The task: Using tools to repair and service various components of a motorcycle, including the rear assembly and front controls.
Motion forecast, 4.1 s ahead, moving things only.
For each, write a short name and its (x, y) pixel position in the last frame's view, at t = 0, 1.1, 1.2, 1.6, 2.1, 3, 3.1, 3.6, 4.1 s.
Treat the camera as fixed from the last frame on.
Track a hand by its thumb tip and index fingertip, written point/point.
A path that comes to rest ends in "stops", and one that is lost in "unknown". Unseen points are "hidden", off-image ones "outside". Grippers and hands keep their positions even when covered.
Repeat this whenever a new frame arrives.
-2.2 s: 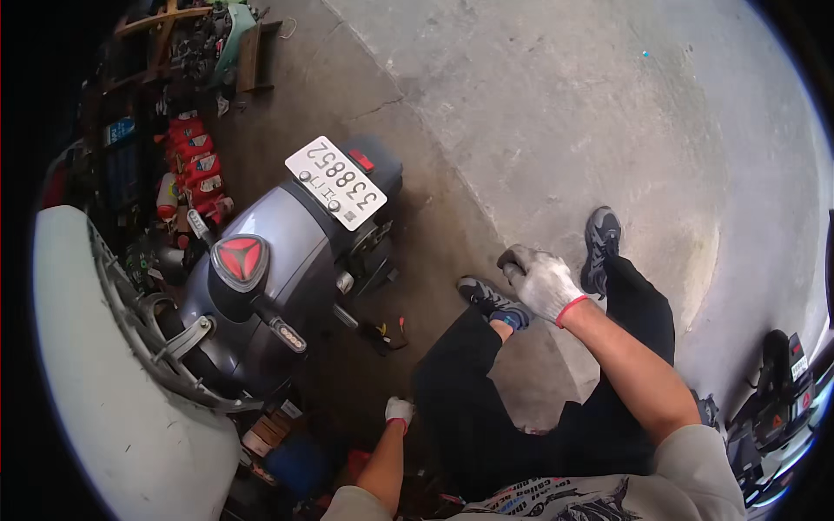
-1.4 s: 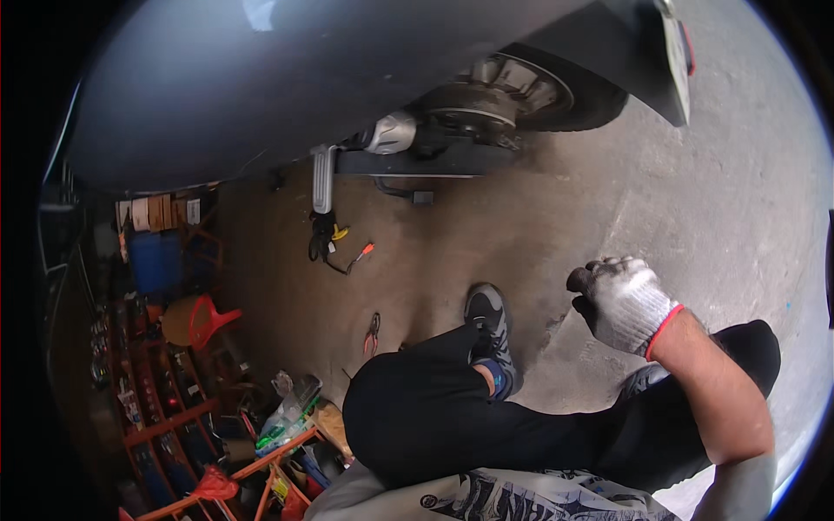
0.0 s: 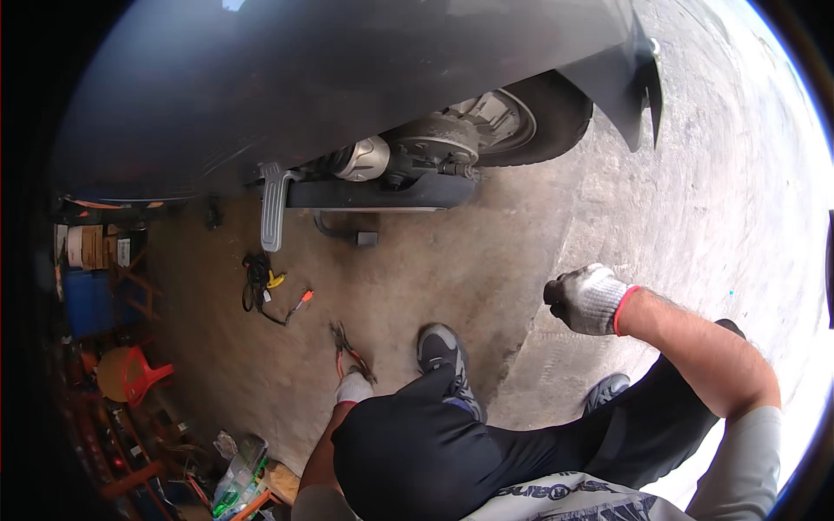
metal T-handle socket wrench: hidden hidden hidden (410, 313) (604, 269) (621, 201) (622, 201) (640, 194) (632, 202)
orange-handled pliers: (347, 350) (364, 337) stops
left hand: (365, 376)/(357, 365) (360, 415)/(348, 412) (346, 418)/(335, 416) (349, 353)/(342, 337) (550, 298)/(563, 284) (573, 197)/(578, 204) (580, 200)/(585, 209) (615, 199)/(624, 218) (611, 205)/(620, 222)
right hand: (555, 310)/(561, 302) (564, 316)/(557, 310) (563, 314)/(556, 308) (579, 272)/(585, 275) (626, 275)/(616, 289) (640, 216)/(627, 230) (640, 217)/(627, 228) (651, 235)/(654, 216) (652, 230)/(645, 218)

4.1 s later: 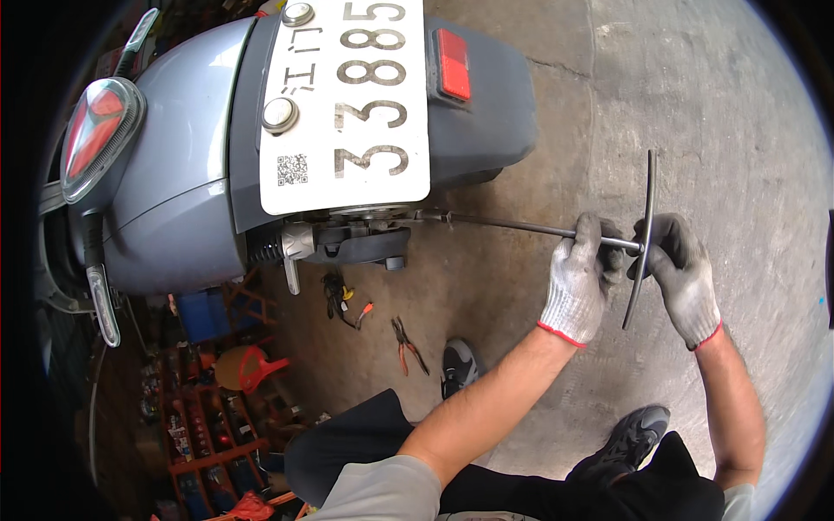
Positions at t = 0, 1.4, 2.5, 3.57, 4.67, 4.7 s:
right hand: (657, 242)/(650, 223) (638, 254)/(625, 240) (634, 235)/(630, 235) (652, 216)/(639, 216) (647, 249)/(637, 246) (653, 246)/(640, 249)

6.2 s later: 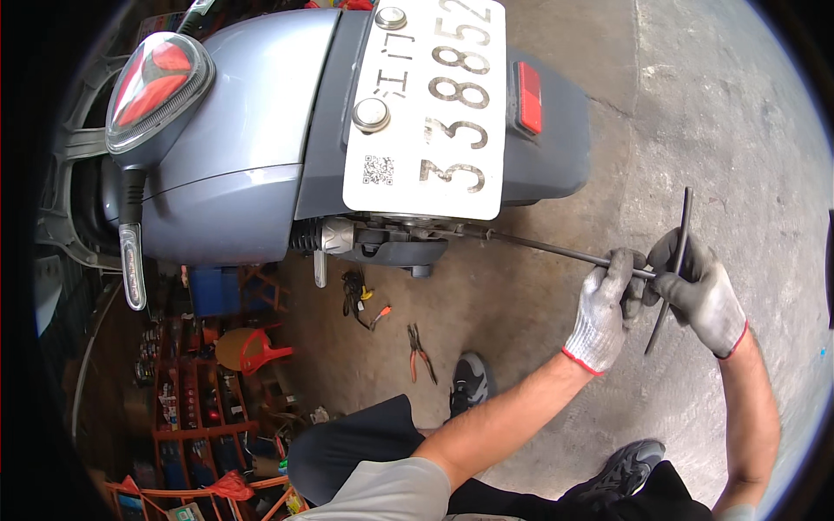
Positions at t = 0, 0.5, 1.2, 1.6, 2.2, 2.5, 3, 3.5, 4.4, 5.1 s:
metal T-handle socket wrench: (579, 255) (577, 256) (577, 256) (580, 263) (584, 254) (576, 255) (570, 268) (588, 306) (554, 306) (551, 303)
left hand: (621, 249)/(640, 266) (624, 254)/(641, 269) (618, 248)/(643, 267) (621, 255)/(635, 279) (615, 245)/(640, 262) (617, 247)/(641, 269) (625, 274)/(644, 297) (624, 317)/(640, 337) (592, 335)/(598, 350) (588, 331)/(593, 347)
right hand: (661, 276)/(659, 266) (666, 260)/(665, 229) (660, 326)/(650, 330) (662, 354)/(638, 359) (668, 297)/(653, 311) (683, 286)/(641, 309) (677, 268)/(668, 252) (681, 256)/(696, 214) (519, 191)/(510, 178) (542, 166)/(534, 147)

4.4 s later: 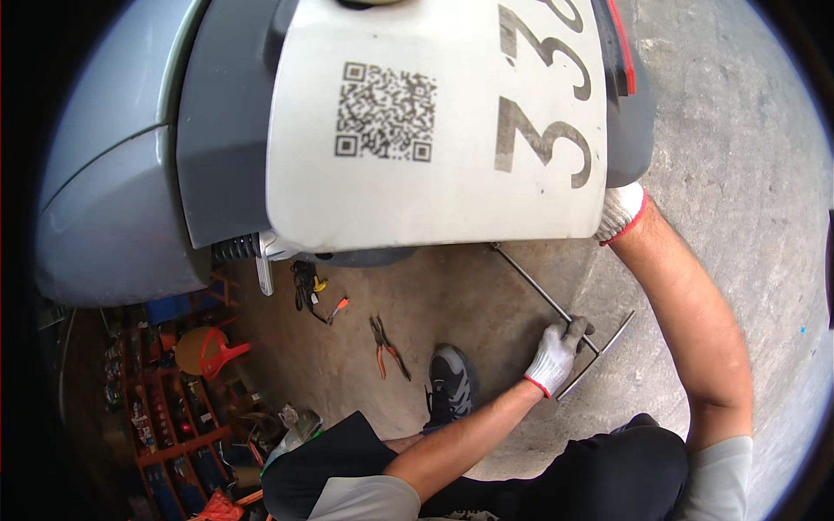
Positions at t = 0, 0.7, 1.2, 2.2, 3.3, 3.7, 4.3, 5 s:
metal T-handle socket wrench: (541, 292) (538, 289) (549, 287) (578, 308) (595, 286) (589, 256) stops
left hand: (584, 321)/(589, 335) (579, 317)/(583, 332) (572, 301)/(563, 300) (557, 167)/(523, 164) (563, 244)/(581, 251) (553, 219)/(575, 224) (605, 245)/(630, 265) (604, 237)/(626, 261)
right hand: (516, 164)/(504, 147) (537, 133)/(526, 110) (527, 141)/(515, 114) (522, 147)/(507, 118) (679, 306)/(685, 335) (693, 244)/(702, 290) (709, 255)/(674, 260) (664, 360)/(629, 363)

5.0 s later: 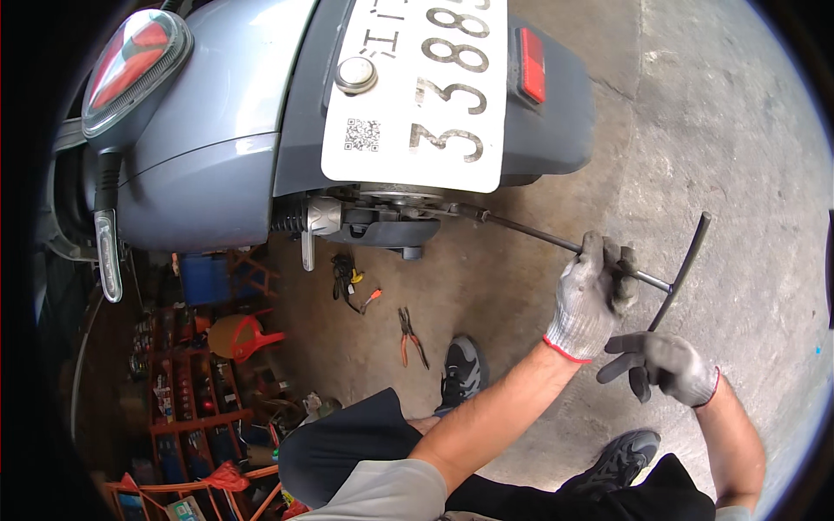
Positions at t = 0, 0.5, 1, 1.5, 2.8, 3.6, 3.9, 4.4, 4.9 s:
left hand: (590, 231)/(612, 253) (591, 230)/(617, 251) (590, 242)/(608, 267) (587, 250)/(603, 277) (588, 228)/(613, 242) (587, 225)/(610, 242) (594, 227)/(604, 254) (581, 242)/(585, 272) (592, 245)/(606, 268)
right hand: (646, 349)/(618, 353) (643, 383)/(616, 368) (680, 296)/(621, 349) (646, 318)/(636, 309) (689, 292)/(694, 269) (633, 357)/(623, 334) (695, 283)/(628, 325) (661, 323)/(648, 302) (683, 295)/(683, 270)

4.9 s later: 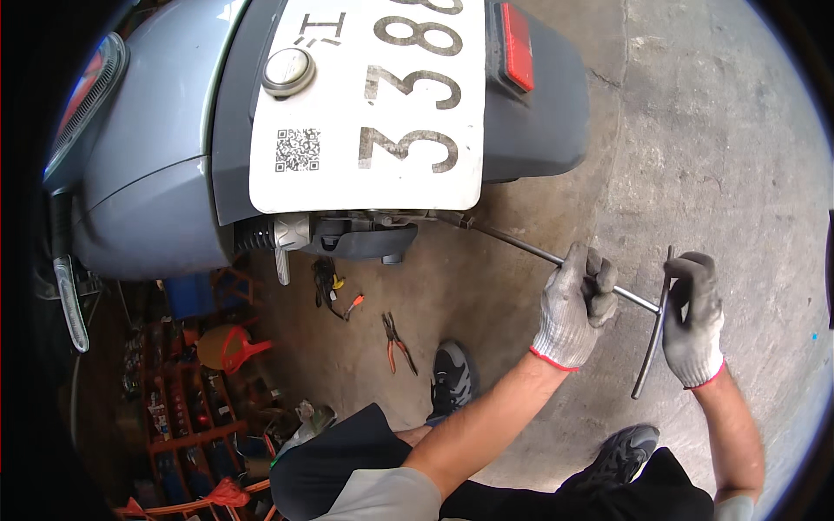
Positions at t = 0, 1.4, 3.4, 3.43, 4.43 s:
left hand: (577, 246)/(594, 270) (583, 245)/(606, 267) (604, 220)/(625, 243) (602, 217)/(624, 241) unknown
right hand: (677, 293)/(676, 267) (657, 313)/(645, 305) (665, 321)/(657, 307) (672, 316)/(671, 298) (658, 328)/(645, 322)

